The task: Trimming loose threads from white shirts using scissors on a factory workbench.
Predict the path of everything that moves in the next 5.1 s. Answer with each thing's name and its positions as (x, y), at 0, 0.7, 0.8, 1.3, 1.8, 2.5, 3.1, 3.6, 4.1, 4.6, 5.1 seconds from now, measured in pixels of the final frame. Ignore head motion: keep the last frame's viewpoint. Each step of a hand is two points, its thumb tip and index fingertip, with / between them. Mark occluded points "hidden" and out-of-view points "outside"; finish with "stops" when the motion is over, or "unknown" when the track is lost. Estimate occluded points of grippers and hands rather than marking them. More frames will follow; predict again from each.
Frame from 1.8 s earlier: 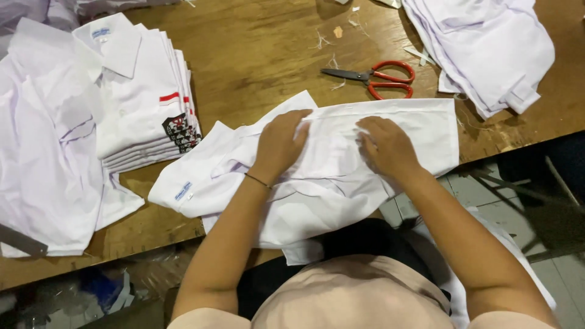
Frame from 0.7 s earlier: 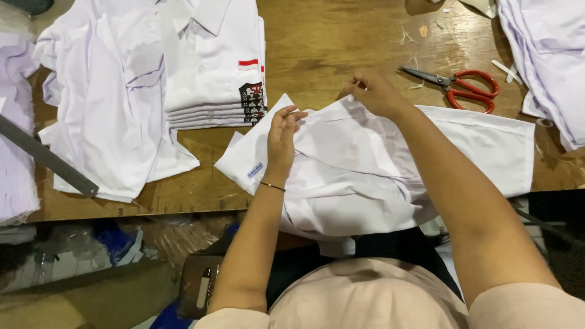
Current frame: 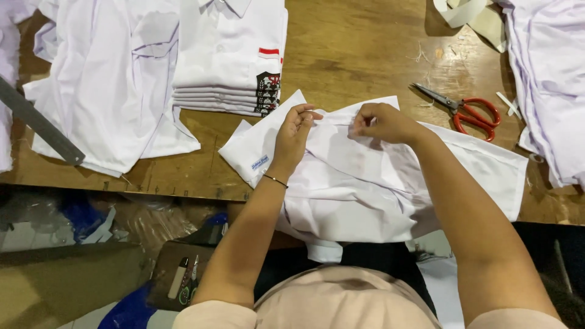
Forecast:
white collared shirt with badge: (366, 174) (362, 173) (360, 175) (357, 174) (359, 171) (369, 172) (387, 176) (373, 167) (375, 140) (351, 168) (350, 164)
left hand: (309, 116)/(312, 107) (298, 112)/(302, 103) (297, 111)/(302, 103) (298, 113)/(303, 104) (299, 113)/(304, 105) (315, 120)/(317, 110) (277, 145)/(271, 125) (252, 109)/(248, 116) (224, 86)/(226, 91) (228, 131)/(213, 112) (346, 177)/(353, 159)
right hand: (357, 136)/(357, 131) (331, 125)/(331, 116) (328, 160)/(327, 145) (337, 156)/(337, 150) (358, 100)/(361, 96) (425, 139)/(429, 125) (486, 142)/(487, 142) (497, 122)/(516, 138) (508, 32)/(572, 58) (483, 151)/(491, 158) (477, 186)/(477, 190)

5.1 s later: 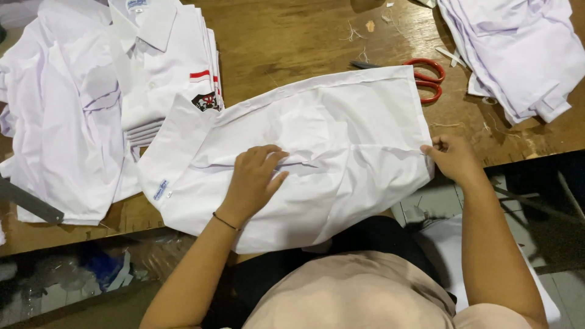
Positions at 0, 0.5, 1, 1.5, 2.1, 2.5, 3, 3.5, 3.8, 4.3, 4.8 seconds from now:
white collared shirt with badge: (292, 160) (303, 158) (293, 153) (298, 154) (298, 154) (298, 154) (300, 157) (301, 156) (310, 153) (318, 164) (322, 164)
left hand: (286, 173)/(286, 155) (264, 144)/(264, 146) (310, 158)/(320, 144) (362, 169)/(358, 146) (358, 168)/(357, 146) (312, 152)/(318, 140) (188, 160)/(152, 133) (157, 146)/(150, 146) (151, 141)/(147, 141) (199, 209)/(212, 199) (244, 129)/(215, 125)
right hand: (425, 147)/(428, 151) (466, 107)/(469, 111) (405, 124)/(418, 117) (380, 136)/(385, 136) (463, 125)/(472, 127) (459, 121)/(463, 114) (418, 110)/(420, 100) (454, 115)/(447, 113) (486, 84)/(496, 80) (470, 112)/(464, 108) (460, 119)/(461, 132)

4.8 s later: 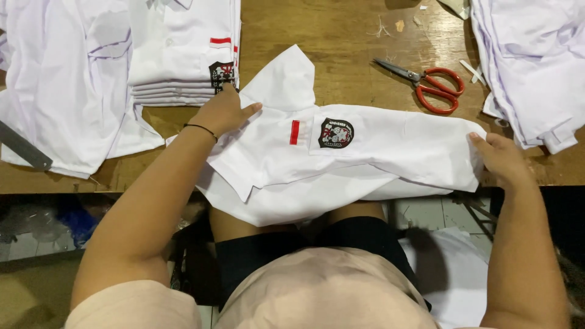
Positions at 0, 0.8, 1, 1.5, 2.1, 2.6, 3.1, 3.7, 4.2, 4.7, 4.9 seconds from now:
white collared shirt with badge: (329, 155) (330, 163) (330, 163) (335, 143) (329, 147) (329, 147) (329, 147) (329, 147) (325, 149) (328, 149) (321, 148)
red-handled scissors: (420, 80) (420, 80) (420, 80) (420, 80) (420, 80) (420, 80) (423, 74) (420, 75) (433, 74) (339, 157) (333, 158)
left hand: (259, 104)/(229, 95) (246, 97)/(238, 85) (279, 89)/(254, 78) (266, 51)/(268, 37) (409, 165)/(404, 133) (404, 161)/(403, 135) (398, 159)/(401, 139) (296, 158)/(300, 152) (282, 141)/(245, 116) (264, 143)/(241, 120) (245, 152)/(219, 134)
right hand: (472, 134)/(471, 147) (476, 133)/(492, 155) (461, 147)/(465, 144) (467, 128)/(480, 114) (411, 123)/(414, 118) (400, 62)/(402, 55) (423, 81)/(419, 70) (428, 87)/(438, 77) (425, 99)/(444, 81) (337, 172)/(341, 161) (333, 176)/(339, 164)

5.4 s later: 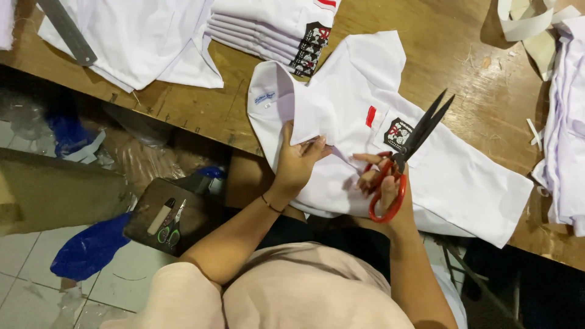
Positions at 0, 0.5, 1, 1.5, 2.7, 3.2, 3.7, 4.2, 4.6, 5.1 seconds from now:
red-handled scissors: (400, 159) (376, 139) (368, 133) (370, 137) (366, 165) (385, 181) (382, 181) (375, 174) (375, 176) (386, 180)
left hand: (323, 138)/(302, 119) (323, 140)/(304, 118) (333, 148)/(327, 154) (328, 166)/(331, 147) (325, 155)/(321, 145) (321, 158)/(319, 147) (320, 159)/(317, 148) (322, 161)/(317, 150) (323, 163)/(317, 150) (324, 167)/(319, 150)
right hand: (399, 176)/(383, 161) (360, 145)/(359, 139) (338, 153)/(353, 141) (339, 151)/(357, 140) (345, 174)/(359, 164) (383, 189)/(398, 200) (380, 190)/(393, 200) (373, 182)/(386, 194) (376, 173)/(385, 198) (399, 179)/(383, 204)

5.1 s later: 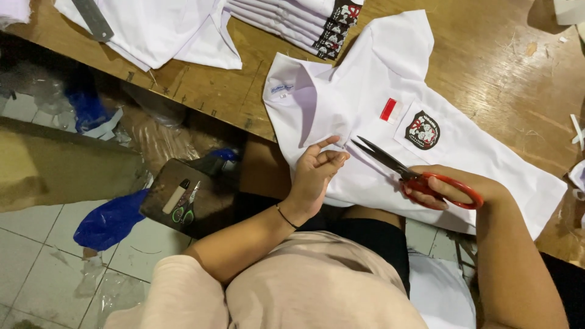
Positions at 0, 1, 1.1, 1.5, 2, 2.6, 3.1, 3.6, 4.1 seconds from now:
red-handled scissors: (411, 176) (403, 164) (402, 164) (428, 169) (434, 183) (400, 186) (384, 174) stops
left hand: (343, 158)/(339, 139) (344, 161)/(339, 137) (345, 159)/(342, 157) (333, 155)/(337, 151) (323, 131)/(333, 141) (340, 131)/(337, 130) (340, 127)/(336, 129) (342, 125)/(337, 129) (346, 124)/(339, 130)
right hand: (428, 177)/(405, 201) (419, 154)/(421, 192) (422, 155)/(408, 192) (459, 170)/(427, 198) (467, 193)/(417, 200) (388, 213)/(408, 193) (376, 194)/(394, 178) (379, 194)/(397, 180) (378, 195)/(392, 180)

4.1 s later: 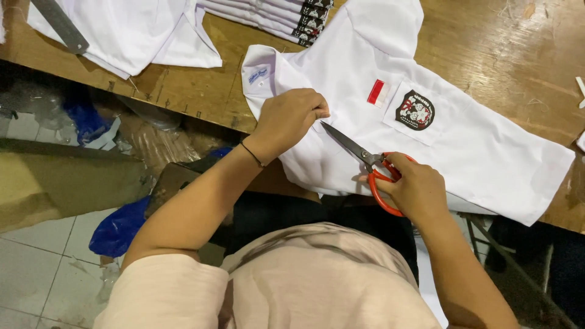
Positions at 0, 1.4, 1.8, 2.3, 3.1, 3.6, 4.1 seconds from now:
white collared shirt with badge: (391, 130) (399, 126) (403, 126) (412, 126) (411, 126) (412, 126) (419, 125)
red-handled scissors: (374, 161) (411, 174) (408, 181) (400, 178) (395, 171) (392, 172) (409, 175)
left hand: (328, 110)/(321, 117) (331, 130)/(322, 132) (352, 154)/(341, 141) (357, 140)/(350, 144) (355, 142)/(349, 150) (356, 141)/(347, 150) (353, 134)/(344, 145)
right hand: (368, 180)/(383, 163) (396, 188)/(408, 180) (392, 197)/(406, 187) (393, 198)/(414, 181) (387, 188)/(405, 173) (386, 189)/(403, 174) (393, 191)/(412, 179)

